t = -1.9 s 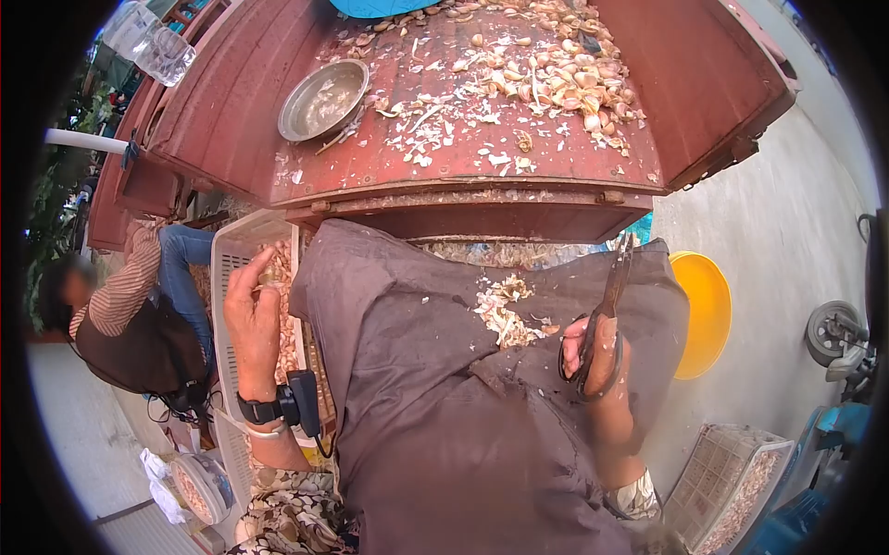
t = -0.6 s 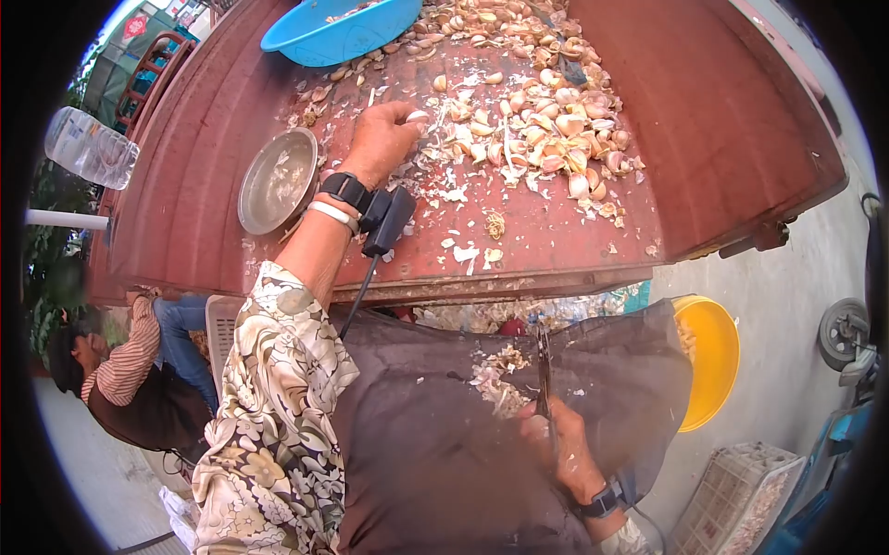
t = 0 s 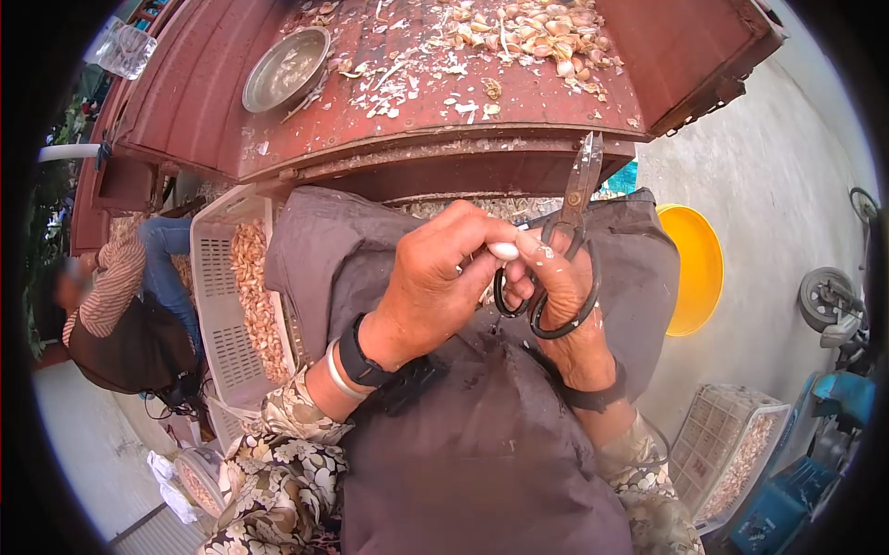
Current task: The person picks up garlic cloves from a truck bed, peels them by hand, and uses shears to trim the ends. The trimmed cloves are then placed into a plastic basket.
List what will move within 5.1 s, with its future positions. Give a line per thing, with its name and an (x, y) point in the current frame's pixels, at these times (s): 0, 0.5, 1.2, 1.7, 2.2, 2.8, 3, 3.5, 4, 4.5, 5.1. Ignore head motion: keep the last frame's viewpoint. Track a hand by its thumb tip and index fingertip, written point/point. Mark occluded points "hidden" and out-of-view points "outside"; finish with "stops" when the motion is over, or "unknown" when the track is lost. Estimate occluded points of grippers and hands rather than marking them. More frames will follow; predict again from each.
black-handled metal shears: (572, 219) (558, 280) (571, 287) (517, 283) (483, 341) (478, 346) (476, 349) (522, 297) (570, 262) (585, 234) (546, 250)
pale garlic clove: (504, 251) (476, 311) (483, 314) (427, 321) (409, 315) (402, 324) (406, 321) (213, 286) hidden hidden hidden
small garlic clove: hidden hidden hidden hidden hidden hidden hidden hidden hidden (502, 33) (471, 164)
left hand: (495, 254)/(515, 240) (470, 310)/(478, 294) (188, 309)/(175, 291) (425, 368)/(426, 334) (387, 316)/(408, 292) (387, 330)/(406, 308) (397, 324)/(408, 305) (205, 289)/(201, 279) (469, 52)/(481, 40) (505, 41)/(497, 30) (478, 179)/(479, 166)
right hand: (526, 235)/(515, 253) (493, 319)/(496, 307) (493, 324)/(506, 307) (447, 326)/(461, 317) (460, 369)/(497, 336) (447, 389)/(498, 356) (449, 392)/(501, 360) (502, 329)/(509, 338) (550, 284)/(544, 294) (565, 247)/(567, 257) (521, 281)/(563, 276)

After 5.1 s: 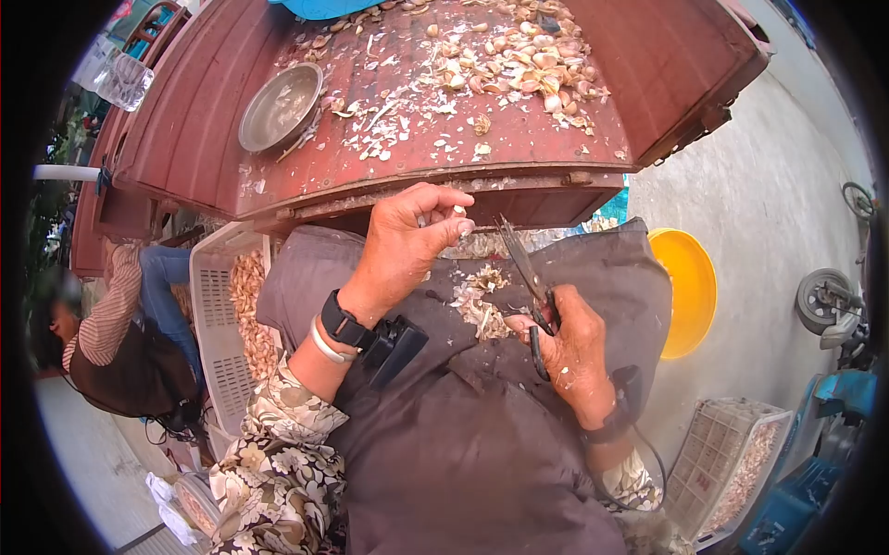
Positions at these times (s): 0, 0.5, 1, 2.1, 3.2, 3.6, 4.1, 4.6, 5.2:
black-handled metal shears: (535, 291) (512, 304) (535, 291) (544, 295) (532, 298) (527, 318) (559, 285) (551, 278) (551, 283)
small garlic clove: (460, 212) (460, 248) (470, 245) hidden hidden hidden hidden hidden hidden
cream garlic clove: hidden hidden hidden hidden (501, 211) (491, 253) (253, 257) hidden hidden
left hand: (466, 227)/(467, 214) (455, 262)/(458, 246) (469, 260)/(472, 247) (236, 251)/(237, 221) (493, 222)/(494, 196) (491, 262)/(491, 242) (248, 256)/(248, 243) (473, 76)/(468, 72) (477, 140)/(493, 141)
right hand: (510, 323)/(551, 315) (496, 334)/(545, 323) (503, 320)/(543, 309) (519, 313)/(534, 317) (506, 323)/(530, 317) (500, 342)/(532, 340) (545, 304)/(533, 321) (531, 300)/(532, 310) (534, 299)/(546, 294)

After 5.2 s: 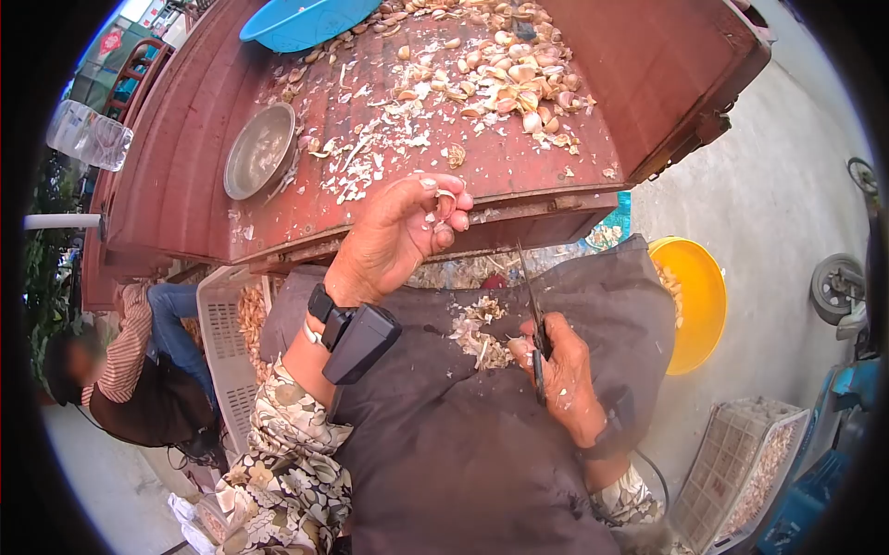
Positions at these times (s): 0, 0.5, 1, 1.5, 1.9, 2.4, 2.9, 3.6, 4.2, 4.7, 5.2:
black-handled metal shears: (536, 322) (547, 318) (535, 319) (517, 344) (535, 306) (526, 321) (506, 361) (519, 337) (515, 328) (508, 349) (504, 377)
brownish garlic piece: hidden hidden (487, 225) (406, 215) hidden hidden hidden hidden hidden hidden hidden
tan garlic clove: hidden hidden hidden hidden hidden hidden hidden hidden (376, 125) (446, 301) (434, 337)
left hand: (438, 186)/(457, 184) (467, 113)/(466, 108) (478, 225)/(477, 215) (392, 213)/(398, 202) (407, 91)/(410, 86) (442, 211)/(448, 206) (226, 348)/(227, 328) (373, 126)/(359, 107) (371, 132)/(379, 120) (450, 317)/(447, 241) (437, 350)/(438, 262)
right hand: (518, 342)/(532, 332) (531, 329)/(536, 332) (508, 348)/(542, 347) (502, 372)/(495, 383) (523, 326)/(514, 343) (500, 349)/(537, 342) (489, 387)/(514, 374) (503, 355)/(518, 349) (492, 350)/(518, 352) (484, 381)/(530, 368) (482, 415)/(529, 397)

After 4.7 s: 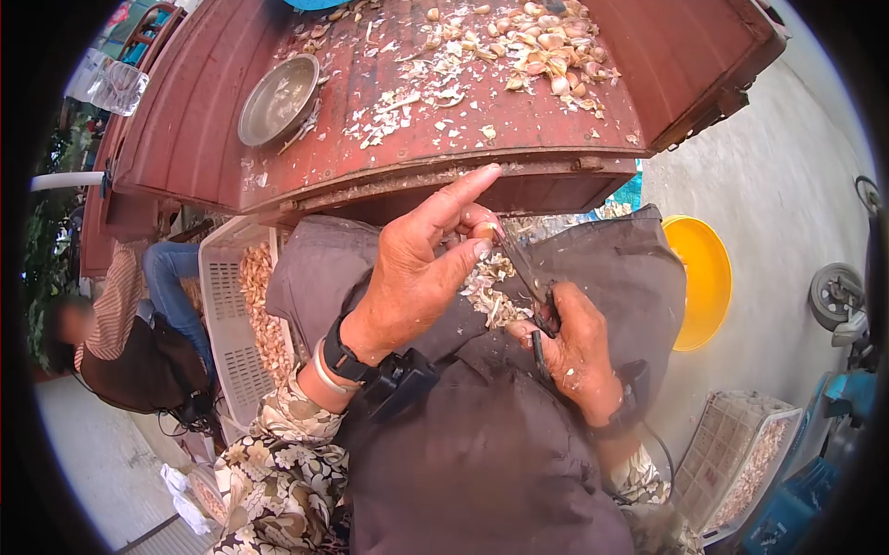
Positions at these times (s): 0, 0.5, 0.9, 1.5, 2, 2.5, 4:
black-handled metal shears: (535, 294) (531, 322) (570, 288) (588, 269) (567, 269) (550, 308) (578, 247)
tan garlic clove: (483, 232) (470, 267) (291, 255) hidden hidden hidden hidden
papery garlic clove: hidden hidden hidden hidden (546, 198) (523, 224) hidden
left hand: (487, 249)/(488, 172) (473, 282)/(480, 191) (291, 259)/(294, 249) (518, 78)/(514, 71) (546, 200)/(546, 185) (511, 229)/(519, 217) (485, 127)/(485, 92)
right hand: (510, 326)/(555, 316) (508, 361)/(554, 345) (554, 321)/(542, 326) (569, 294)/(561, 297) (546, 297)/(586, 291) (553, 334)/(532, 354) (551, 267)/(552, 270)

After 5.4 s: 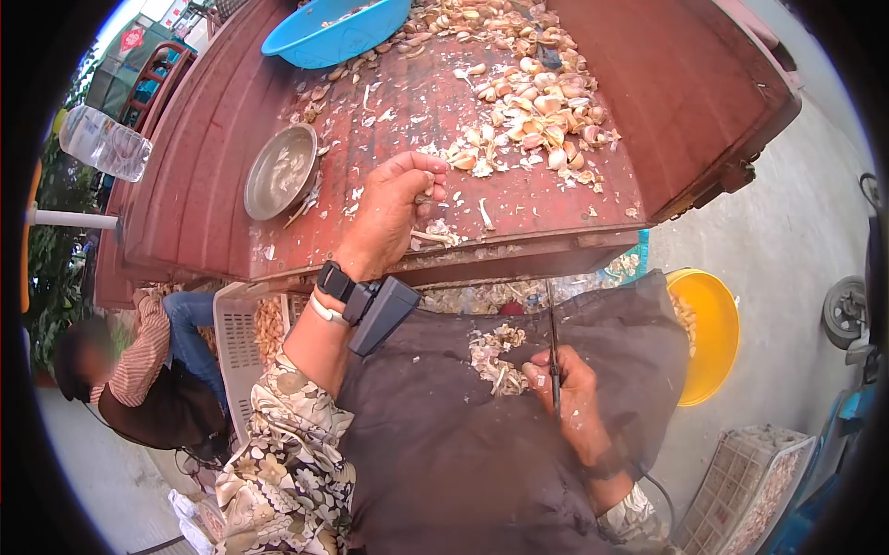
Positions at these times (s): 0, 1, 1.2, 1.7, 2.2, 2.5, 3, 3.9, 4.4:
black-handled metal shears: (553, 351) (537, 377) (529, 402) (506, 426) (492, 406) (511, 419) (534, 446) (522, 464) (514, 467)
pair of yellowish garlic cloves: (425, 191) (477, 322) (463, 351) (441, 384) (423, 403) (453, 439) (475, 463) (467, 459) (456, 445)
left hand: (433, 173)/(445, 170) (489, 332)/(491, 314) (477, 362)/(478, 341) (449, 395)/(451, 370) (433, 414)/(434, 388) (462, 457)/(468, 432) (473, 480)/(487, 459) (467, 468)/(478, 443) (464, 456)/(466, 433)
right hand: (529, 370)/(537, 365) (512, 407)/(557, 396) (502, 429)/(549, 420) (494, 449)/(501, 459) (470, 439)/(496, 415) (468, 444)/(479, 435) (484, 474)/(502, 459) (506, 489)/(553, 457) (497, 492)/(543, 474)

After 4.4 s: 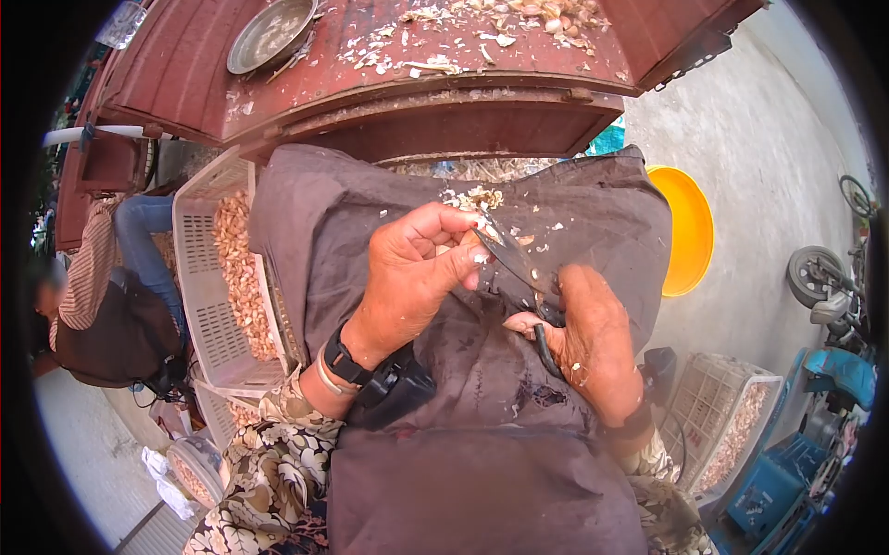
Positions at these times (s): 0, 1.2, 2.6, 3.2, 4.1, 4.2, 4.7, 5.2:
black-handled metal shears: (531, 289) (571, 228) (594, 203) (634, 185) (585, 222) (584, 221) (600, 209) (595, 192)
white garlic clove: hidden hidden hidden hidden (558, 147) (552, 148) (408, 123) hidden
left hand: (484, 250)/(483, 224) (475, 60)/(501, 50) (586, 107)/(586, 111) (572, 17)/(564, 23) (550, 142)/(566, 137) (543, 145)/(561, 139) (404, 115)/(420, 105) (477, 2)/outside
right hand: (512, 324)/(564, 296) (556, 254)/(567, 259) (596, 230)/(577, 252) (627, 194)/(602, 212) (558, 256)/(600, 250) (556, 256)/(601, 248) (589, 231)/(566, 247) (582, 208)/(573, 220)

